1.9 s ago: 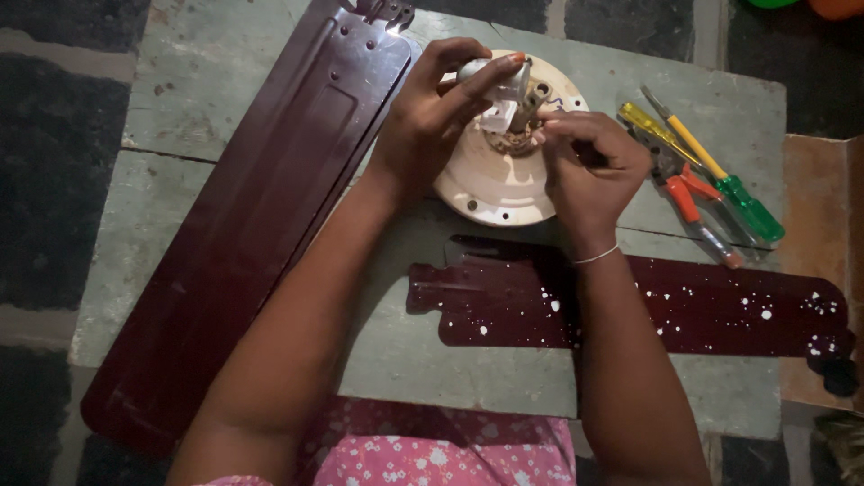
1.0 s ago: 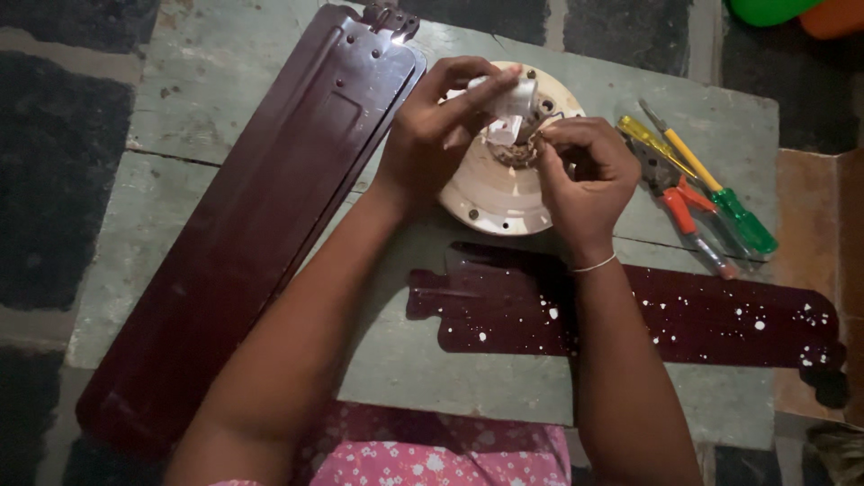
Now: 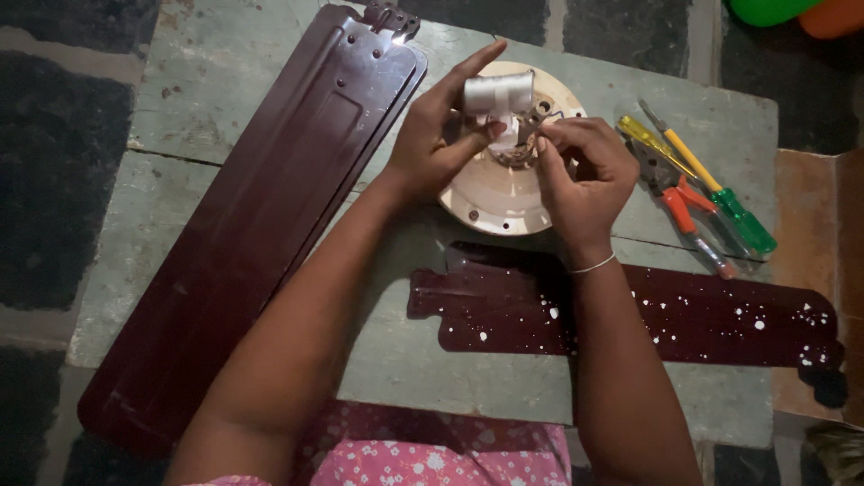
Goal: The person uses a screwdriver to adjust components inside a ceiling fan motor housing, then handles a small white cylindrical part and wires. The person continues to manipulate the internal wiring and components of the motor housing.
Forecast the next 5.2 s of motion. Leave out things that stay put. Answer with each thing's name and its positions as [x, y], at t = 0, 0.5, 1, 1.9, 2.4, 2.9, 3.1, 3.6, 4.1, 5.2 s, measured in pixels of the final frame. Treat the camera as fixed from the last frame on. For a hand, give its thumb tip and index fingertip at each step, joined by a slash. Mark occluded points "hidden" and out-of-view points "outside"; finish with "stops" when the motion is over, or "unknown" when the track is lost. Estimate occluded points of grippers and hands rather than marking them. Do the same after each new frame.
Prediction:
silver-white cylindrical capacitor with plastic clip: [498, 94] [492, 104] [491, 117] [487, 125] [487, 126] [488, 121] [486, 120] [487, 122] [488, 115] [470, 117]
left hand: [504, 130]/[500, 43] [504, 143]/[503, 70] [508, 151]/[504, 105] [503, 157]/[505, 108] [501, 157]/[506, 116] [502, 154]/[504, 116] [503, 151]/[504, 113] [500, 154]/[503, 116] [494, 148]/[494, 104] [460, 140]/[484, 104]

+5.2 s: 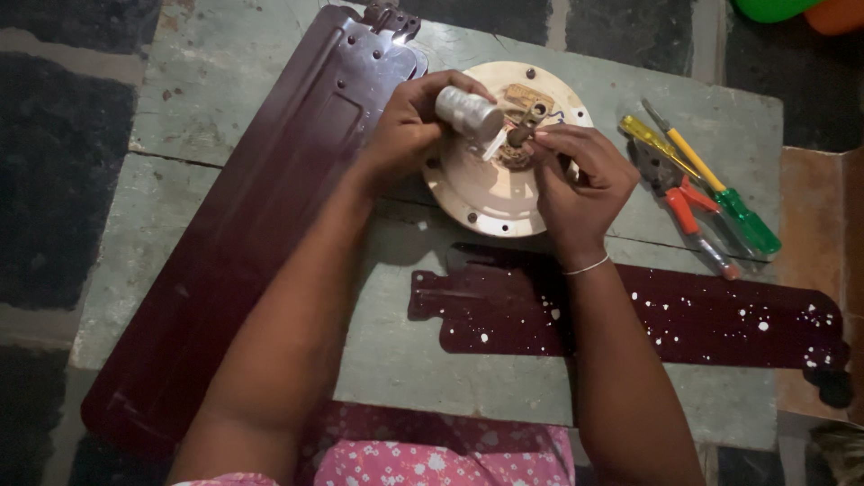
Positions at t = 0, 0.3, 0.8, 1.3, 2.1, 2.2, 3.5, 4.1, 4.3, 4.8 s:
silver-white cylindrical capacitor with plastic clip: [468, 113] [471, 76] [483, 89] [504, 96] [494, 120] [496, 121] [507, 122] [503, 119] [502, 119] [493, 105]
left hand: [458, 137]/[482, 100] [454, 123]/[481, 50] [485, 127]/[483, 72] [494, 132]/[506, 70] [465, 146]/[503, 98] [467, 145]/[505, 100] [501, 147]/[504, 93] [500, 147]/[501, 95] [499, 148]/[501, 96] [491, 137]/[495, 82]
right hand: [531, 141]/[536, 135] [527, 145]/[538, 138] [566, 132]/[576, 125] [560, 138]/[567, 127] [510, 152]/[518, 141] [510, 153]/[520, 145] [523, 153]/[528, 135] [521, 147]/[530, 137] [520, 149]/[525, 132] [552, 129]/[561, 128]

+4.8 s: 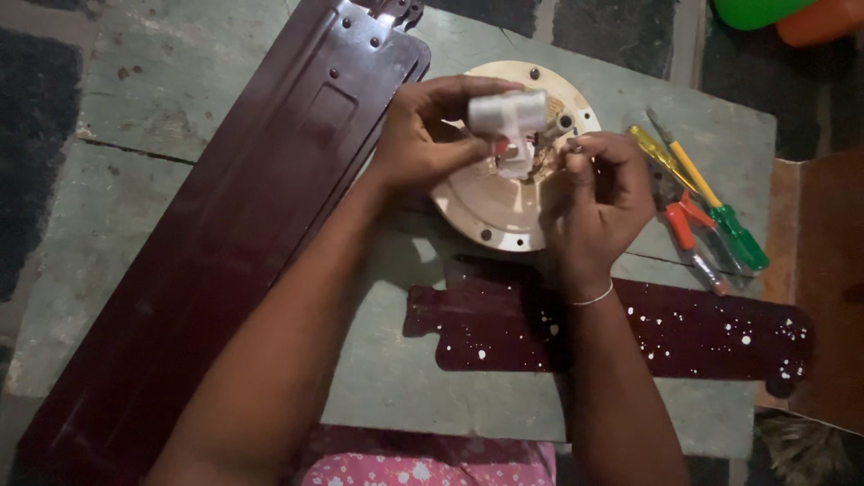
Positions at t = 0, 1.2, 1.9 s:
silver-white cylindrical capacitor with plastic clip: [509, 113] [503, 109] [535, 136]
left hand: [503, 150]/[515, 88] [486, 143]/[518, 76] [518, 162]/[543, 103]
right hand: [574, 148]/[582, 147] [593, 137]/[604, 131] [597, 140]/[607, 134]

